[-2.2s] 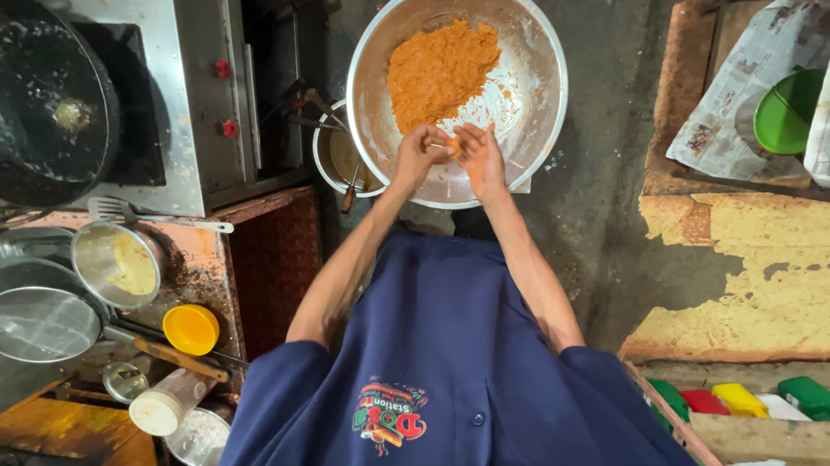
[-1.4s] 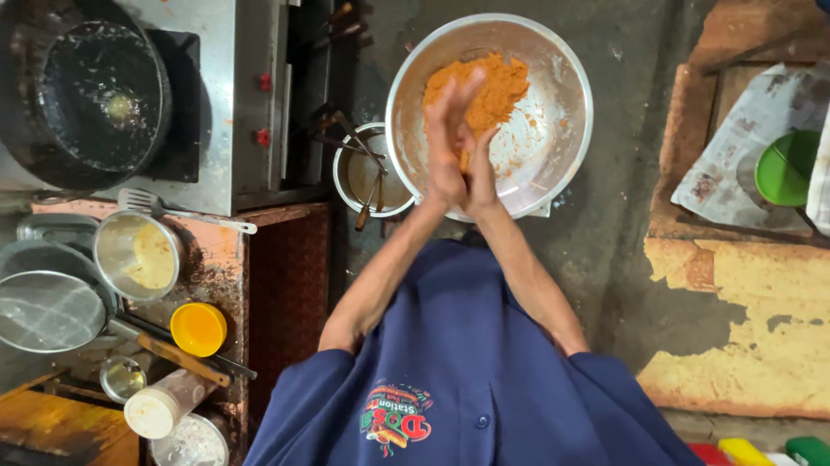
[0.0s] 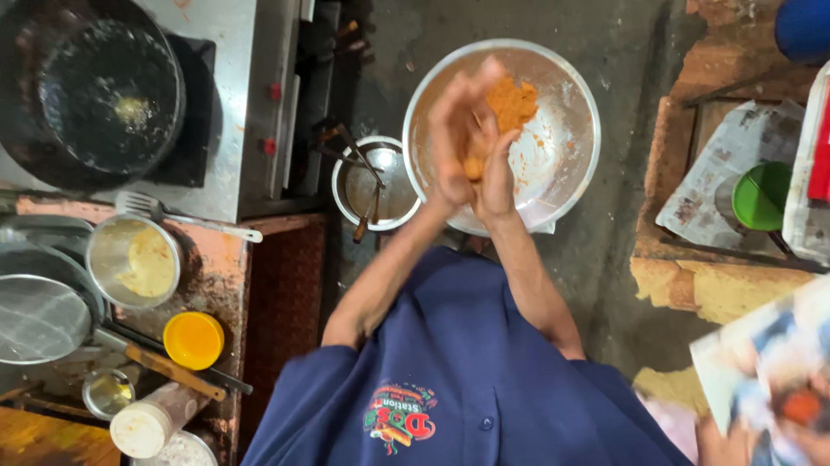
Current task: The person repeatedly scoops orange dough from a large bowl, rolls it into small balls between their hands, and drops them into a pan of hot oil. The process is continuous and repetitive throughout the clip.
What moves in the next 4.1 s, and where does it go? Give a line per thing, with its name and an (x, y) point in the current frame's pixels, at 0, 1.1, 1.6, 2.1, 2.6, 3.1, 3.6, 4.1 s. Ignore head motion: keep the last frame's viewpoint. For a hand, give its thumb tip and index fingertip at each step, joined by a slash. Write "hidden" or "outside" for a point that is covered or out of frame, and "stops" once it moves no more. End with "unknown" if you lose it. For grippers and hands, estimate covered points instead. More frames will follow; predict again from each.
small orange dough ball: (473, 168) (462, 174) (456, 179) (450, 172) (450, 154) (458, 158) (460, 176) (453, 176)
left hand: (467, 171)/(462, 90) (443, 181)/(439, 88) (438, 191)/(430, 92) (443, 195)/(442, 101) (442, 183)/(439, 89) (423, 177)/(427, 81) (431, 180)/(435, 86) (432, 177)/(432, 82)
right hand: (520, 130)/(474, 87) (510, 131)/(465, 85) (502, 125)/(458, 87) (504, 122)/(452, 82) (502, 119)/(453, 81) (504, 117)/(463, 92) (504, 117)/(457, 87) (504, 116)/(457, 81)

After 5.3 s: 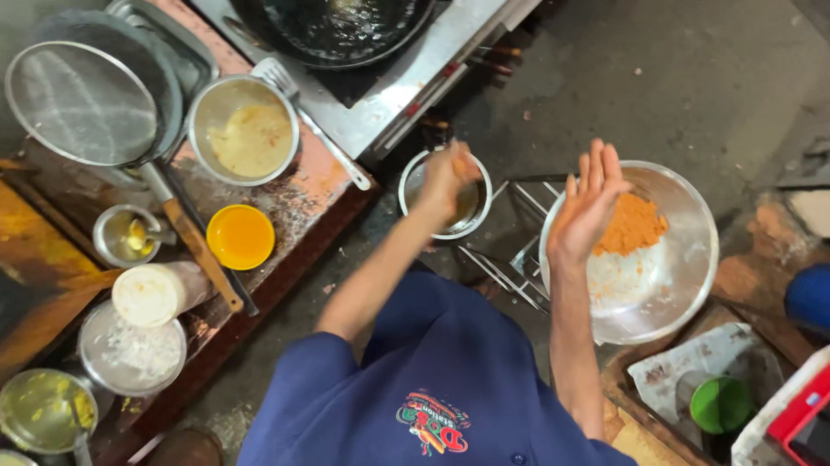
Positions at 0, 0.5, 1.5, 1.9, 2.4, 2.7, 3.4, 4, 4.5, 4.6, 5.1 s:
small orange dough ball: hidden hidden hidden hidden hidden hidden (607, 275) (646, 289) (701, 308) (699, 326) (697, 321)
left hand: (455, 140)/(462, 148) (356, 22)/(351, 25) (273, 218)/(249, 219) (496, 245)/(502, 228) (649, 207)/(649, 179) (566, 245)/(577, 231) (592, 277)/(604, 268) (723, 324)/(745, 276) (733, 335)/(762, 276) (728, 338)/(773, 277) (745, 324)/(767, 260)
right hand: (628, 186)/(611, 146) (595, 229)/(573, 200) (548, 234)/(515, 225) (581, 207)/(537, 191) (698, 299)/(652, 247) (695, 321)/(658, 281) (639, 283)/(610, 258) (718, 288)/(673, 239) (745, 308)/(695, 241) (746, 311)/(701, 242) (757, 311)/(714, 241)

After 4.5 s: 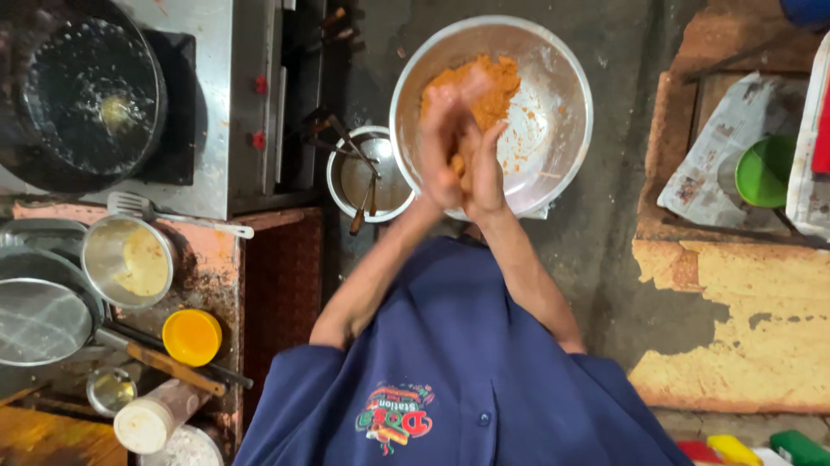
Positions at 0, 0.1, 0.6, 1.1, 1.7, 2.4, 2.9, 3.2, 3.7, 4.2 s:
small orange dough ball: (458, 164) (464, 182) (458, 179) (455, 173) (461, 184) (447, 154) (450, 166) (450, 169) (441, 173) (409, 149)
left hand: (450, 181)/(456, 105) (441, 188)/(452, 103) (444, 166)/(440, 91) (444, 176)/(441, 93) (457, 173)/(442, 101) (437, 192)/(430, 94) (418, 182)/(412, 87) (421, 182)/(419, 87) (425, 173)/(418, 86) (377, 168)/(373, 77)
right hand: (501, 133)/(450, 101) (503, 135)/(453, 98) (505, 130)/(457, 90) (507, 124)/(463, 92) (510, 126)/(453, 88) (503, 124)/(457, 87) (495, 121)/(452, 77) (495, 117)/(450, 79) (498, 114)/(449, 77) (456, 105)/(419, 74)

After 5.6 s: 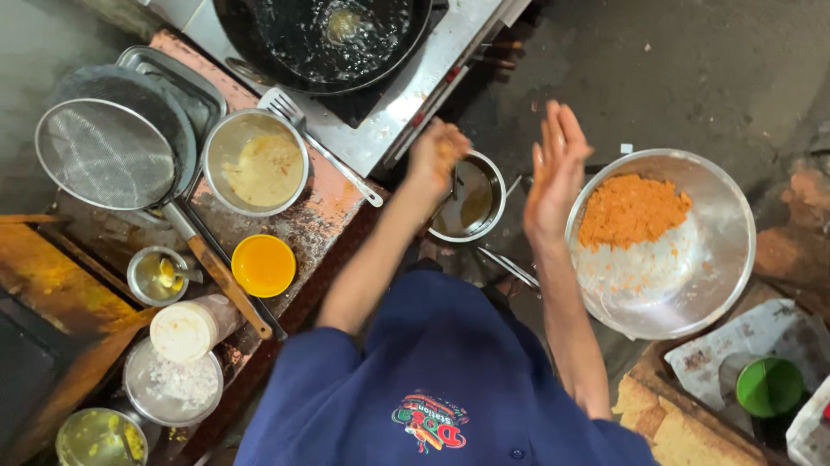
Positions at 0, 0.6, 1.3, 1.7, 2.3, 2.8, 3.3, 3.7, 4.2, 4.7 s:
small orange dough ball: hidden hidden hidden hidden (556, 249) (637, 269) (691, 280) (694, 299) (700, 303) (687, 293)
left hand: (436, 112)/(453, 123) (379, 30)/(372, 31) (550, 238)/(554, 225) (554, 234)/(563, 228) (551, 249)/(556, 248) (625, 287)/(650, 283) (719, 299)/(741, 250) (706, 303)/(745, 244) (716, 312)/(760, 243) (704, 307)/(745, 237)
right hand: (588, 153)/(568, 114) (638, 257)/(613, 229) (616, 260)/(596, 253) (615, 261)/(591, 252) (622, 262)/(603, 251) (661, 253)/(641, 234) (723, 268)/(689, 220) (745, 284)/(697, 219) (763, 286)/(713, 212) (753, 277)/(703, 208)

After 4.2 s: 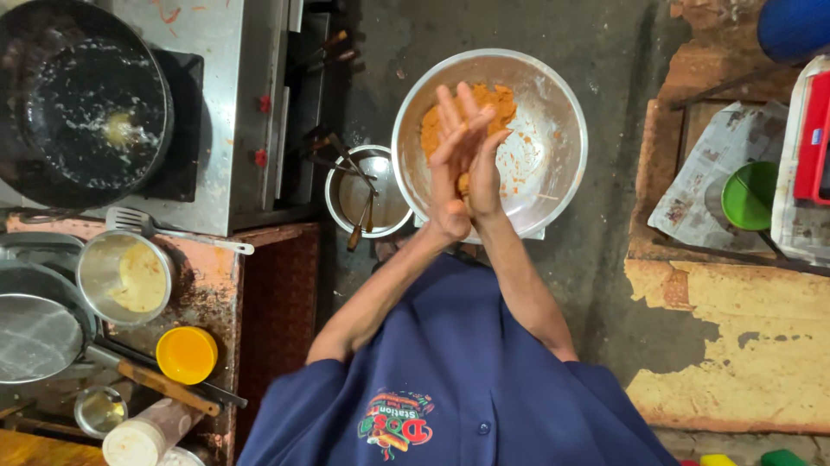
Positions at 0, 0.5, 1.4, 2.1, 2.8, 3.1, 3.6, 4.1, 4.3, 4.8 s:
small orange dough ball: (464, 184) (455, 181) (442, 165) (440, 175) (421, 139) (405, 150) (400, 141) (368, 156) (349, 178) (326, 179)
left hand: (448, 189)/(450, 104) (440, 190)/(438, 105) (427, 181)/(413, 92) (424, 174)/(402, 80) (413, 168)/(388, 79) (402, 158)/(370, 72) (386, 176)/(353, 84) (342, 187)/(311, 93) (318, 197)/(289, 104) (269, 172)/(297, 127)
right hand: (508, 134)/(457, 91) (502, 131)/(452, 92) (496, 123)/(445, 86) (486, 116)/(439, 81) (473, 107)/(430, 78) (459, 105)/(412, 77) (452, 100)/(411, 75) (404, 105)/(365, 74) (381, 110)/(346, 79) (324, 118)/(313, 72)

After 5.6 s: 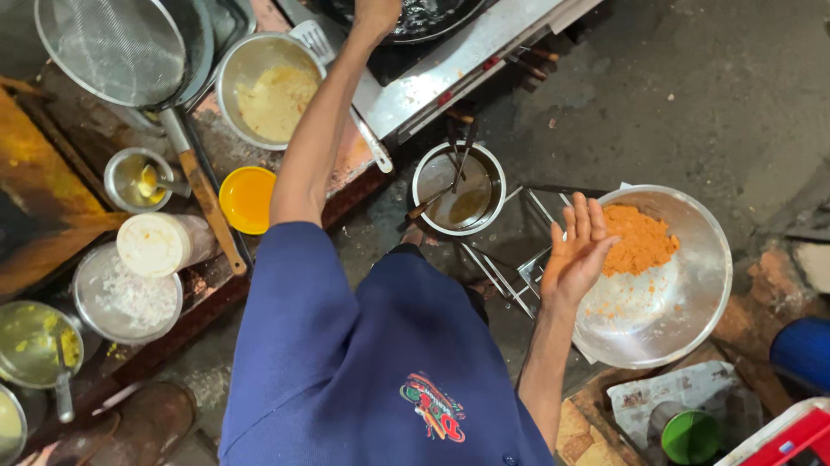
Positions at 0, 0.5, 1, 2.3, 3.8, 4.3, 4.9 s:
left hand: (393, 4)/(383, 14) (280, 198)/(258, 198) (241, 178)/(236, 179) (533, 146)/(525, 120) (559, 250)/(566, 246) (581, 283)/(592, 282) (706, 340)/(728, 296)
right hand: (616, 238)/(592, 202) (561, 222)/(531, 200) (549, 204)/(514, 192) (551, 182)/(511, 154) (614, 292)/(598, 267) (613, 290)/(599, 266) (684, 311)/(653, 257)

